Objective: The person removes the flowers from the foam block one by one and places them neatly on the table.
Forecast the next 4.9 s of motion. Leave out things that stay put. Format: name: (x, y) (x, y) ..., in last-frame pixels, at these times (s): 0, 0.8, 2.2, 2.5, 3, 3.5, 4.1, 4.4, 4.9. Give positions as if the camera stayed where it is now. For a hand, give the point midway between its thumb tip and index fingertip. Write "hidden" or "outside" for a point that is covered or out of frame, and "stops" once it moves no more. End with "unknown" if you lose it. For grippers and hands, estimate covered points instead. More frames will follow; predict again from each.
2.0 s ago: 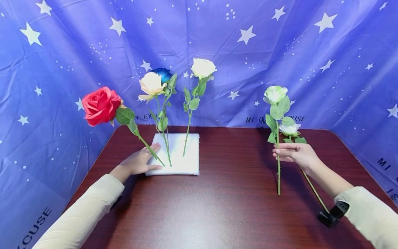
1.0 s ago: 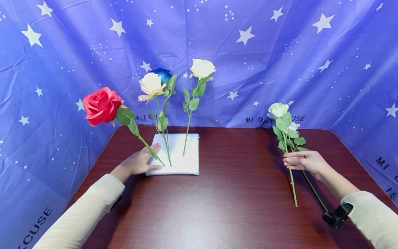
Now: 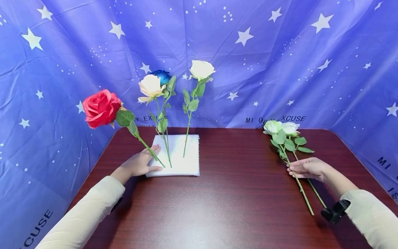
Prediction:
right hand: (292, 169) (293, 167) (269, 126) (252, 124) (225, 122) (205, 120) (194, 125) (192, 130) (191, 133)

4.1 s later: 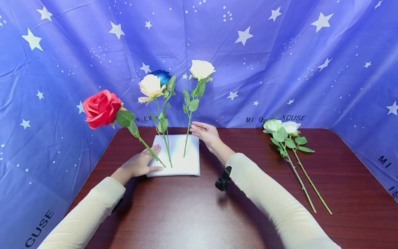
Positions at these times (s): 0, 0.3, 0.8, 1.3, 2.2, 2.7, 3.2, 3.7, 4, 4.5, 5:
cream white rose: (194, 102) (194, 102) (196, 103) (200, 105) (204, 104) (205, 102) (208, 101) (212, 101) (214, 104) (214, 113) (217, 122)
right hand: (194, 125) (192, 130) (191, 133) (191, 135) (194, 133) (194, 131) (196, 128) (203, 131) (210, 135) (216, 145) (223, 153)

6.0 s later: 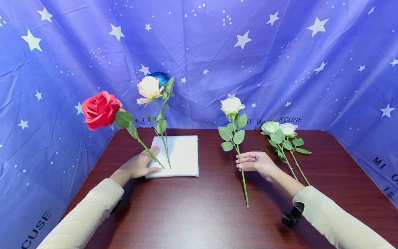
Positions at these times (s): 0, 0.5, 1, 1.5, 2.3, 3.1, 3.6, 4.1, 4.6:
cream white rose: (235, 134) (253, 137) (262, 140) (265, 150) stops
right hand: (241, 163) (256, 163) (267, 164) (272, 172) (278, 170) (264, 146) (226, 137) (206, 132) (192, 133)

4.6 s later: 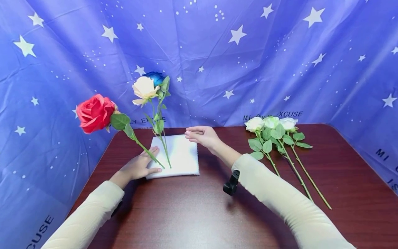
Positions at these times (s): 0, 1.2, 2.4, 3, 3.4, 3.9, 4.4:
peach rose: (157, 122) (157, 122) (173, 124) stops
right hand: (189, 132) (166, 145) (169, 148) stops

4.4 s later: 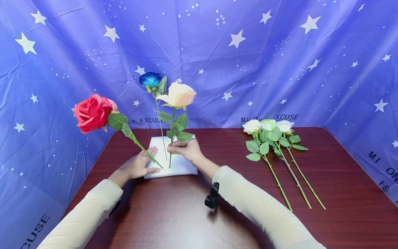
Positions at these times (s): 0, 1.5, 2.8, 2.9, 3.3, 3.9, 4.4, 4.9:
peach rose: (173, 124) (204, 122) (244, 128) (246, 128) (248, 141) (250, 150) stops
right hand: (171, 147) (207, 144) (247, 152) (250, 152) (256, 162) (256, 167) (256, 167) (259, 161)

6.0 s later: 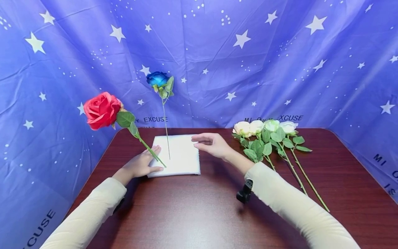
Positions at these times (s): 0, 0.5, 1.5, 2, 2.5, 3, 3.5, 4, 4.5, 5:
red rose: (121, 120) (121, 120) (139, 118) (170, 108) (172, 108) (175, 107) (177, 107) (178, 107) (184, 101) (198, 105)
right hand: (195, 142) (171, 144) (158, 150) (169, 144) (170, 143) (171, 142) (172, 140) (172, 140) (175, 133) (192, 137)

